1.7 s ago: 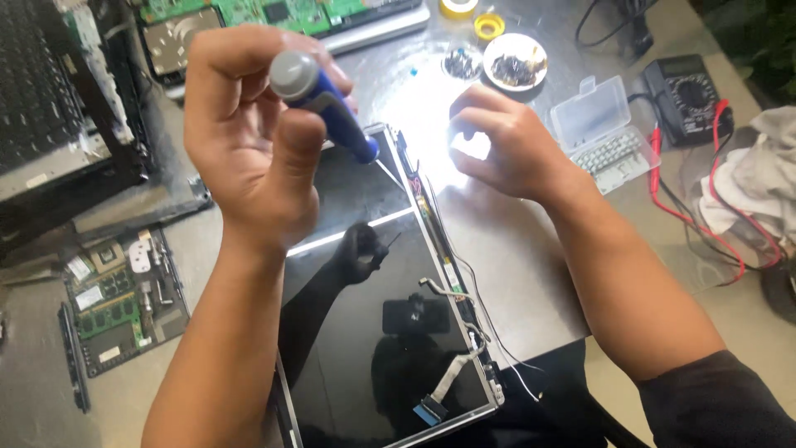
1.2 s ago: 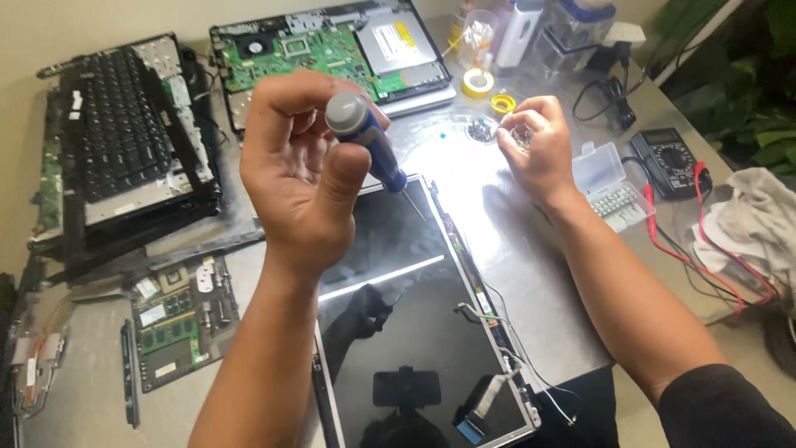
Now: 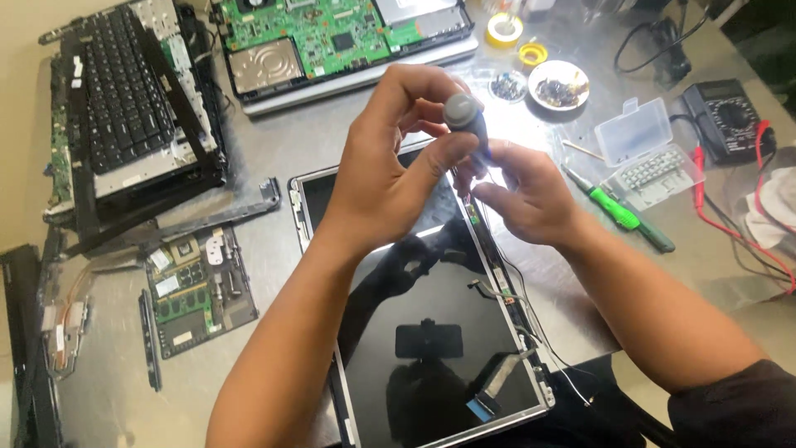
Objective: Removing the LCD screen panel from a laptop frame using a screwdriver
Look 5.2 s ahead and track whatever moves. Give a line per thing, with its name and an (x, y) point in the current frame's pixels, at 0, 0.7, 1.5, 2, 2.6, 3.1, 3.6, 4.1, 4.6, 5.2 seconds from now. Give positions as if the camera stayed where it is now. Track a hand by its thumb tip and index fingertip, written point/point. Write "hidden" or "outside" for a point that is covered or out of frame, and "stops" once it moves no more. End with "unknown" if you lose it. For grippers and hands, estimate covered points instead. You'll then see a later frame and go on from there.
blue-handled screwdriver: (474, 141) (537, 86) (540, 102) (535, 104) (535, 108) (533, 110) (532, 109) (552, 86) (494, 152) (496, 146)
LCD screen panel: (420, 305) (420, 305) (420, 305) (420, 305) (420, 305) (420, 305) (420, 305) (420, 305) (420, 305) (408, 283)
left hand: (473, 137)/(452, 104) (420, 148)/(413, 130) (413, 171)/(407, 154) (413, 171)/(408, 155) (421, 171)/(413, 144) (428, 169)/(419, 132) (426, 161)/(421, 122) (423, 155)/(416, 122) (421, 151)/(419, 121) (415, 143)/(399, 127)
right hand: (475, 189)/(464, 171) (506, 119)/(511, 103) (495, 121)/(508, 110) (496, 121)/(500, 116) (497, 122)/(500, 118) (500, 117)/(503, 115) (503, 118)/(506, 115) (523, 102)/(525, 93) (491, 168)/(495, 152) (464, 189)/(469, 175)

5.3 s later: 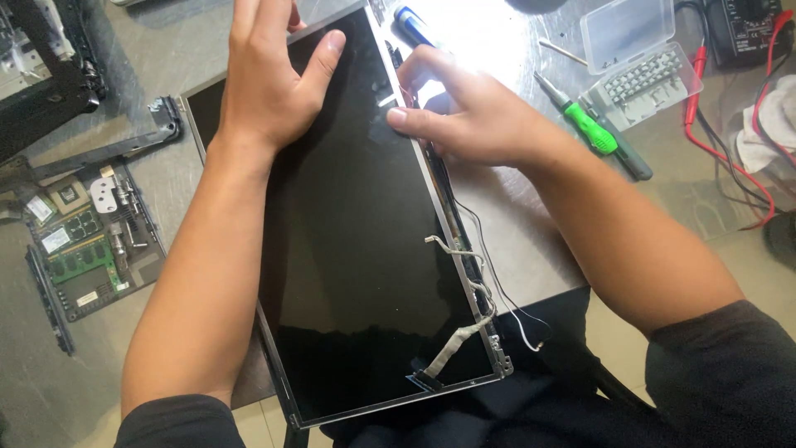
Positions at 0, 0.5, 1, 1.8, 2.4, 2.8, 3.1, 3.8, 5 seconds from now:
LCD screen panel: (348, 221) (351, 211) (332, 136) outside outside outside outside outside (264, 0)
left hand: (333, 34)/(301, 27) (340, 25)/outside outside (165, 123)/(209, 114) (29, 162)/(73, 109) (38, 172)/(52, 102) (48, 170)/(52, 104) (119, 151)/(128, 167) (202, 210)/(208, 182)
right hand: (394, 120)/(407, 96) (398, 91)/(414, 93) (454, 10)/(468, 23) (465, 13)/outside outside outside outside outside (365, 142)/(339, 115)

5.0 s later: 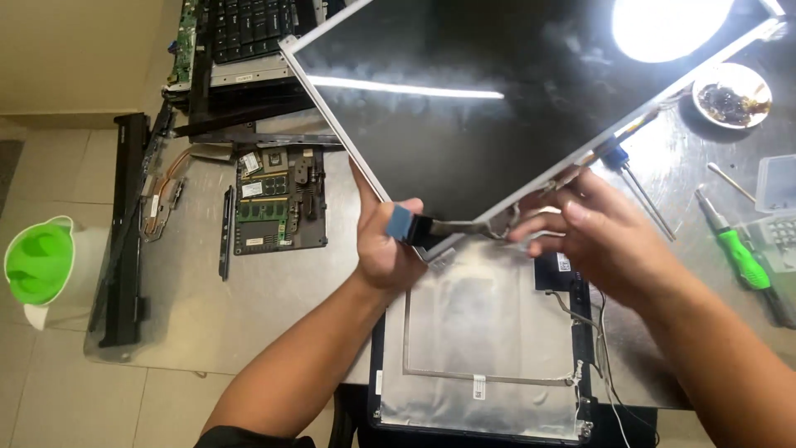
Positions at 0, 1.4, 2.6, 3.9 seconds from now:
LCD screen panel: (516, 81) (570, 152) (523, 115) (369, 55)
foil-lined laptop lid cover: (485, 305) (485, 305) (485, 305) (492, 285)
left hand: (392, 214)/(400, 193) (364, 194)/(393, 134) (410, 172)/(414, 126) (312, 141)/(322, 94)
right hand: (565, 209)/(540, 179) (680, 155)/(638, 111) (650, 101)/(639, 131) (590, 275)/(606, 275)

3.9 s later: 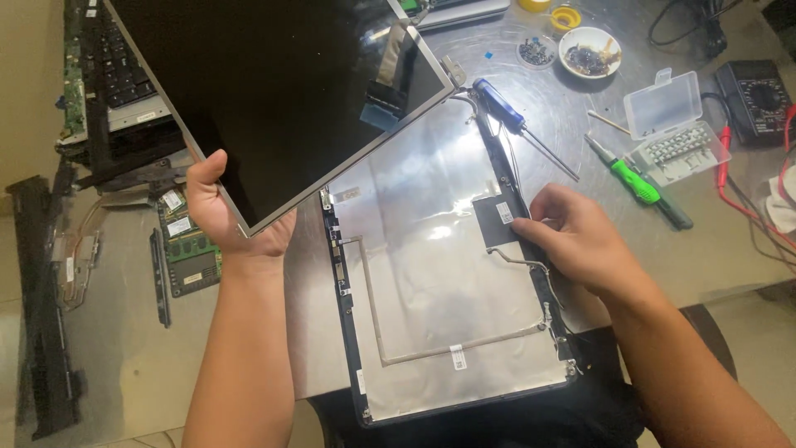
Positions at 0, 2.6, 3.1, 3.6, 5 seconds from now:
LCD screen panel: (267, 62) (429, 243) (458, 234) stops
foil-lined laptop lid cover: (438, 255) (609, 234) (553, 250) outside (380, 16)
left hand: (230, 154)/(230, 108) (382, 280)/(375, 295) (371, 282)/(359, 279) (360, 294)/(358, 283) (368, 296)/(363, 284)
right hand: (518, 223)/(532, 221) (739, 204)/(692, 168) (712, 232)/(676, 188) outside (421, 31)/(427, 22)

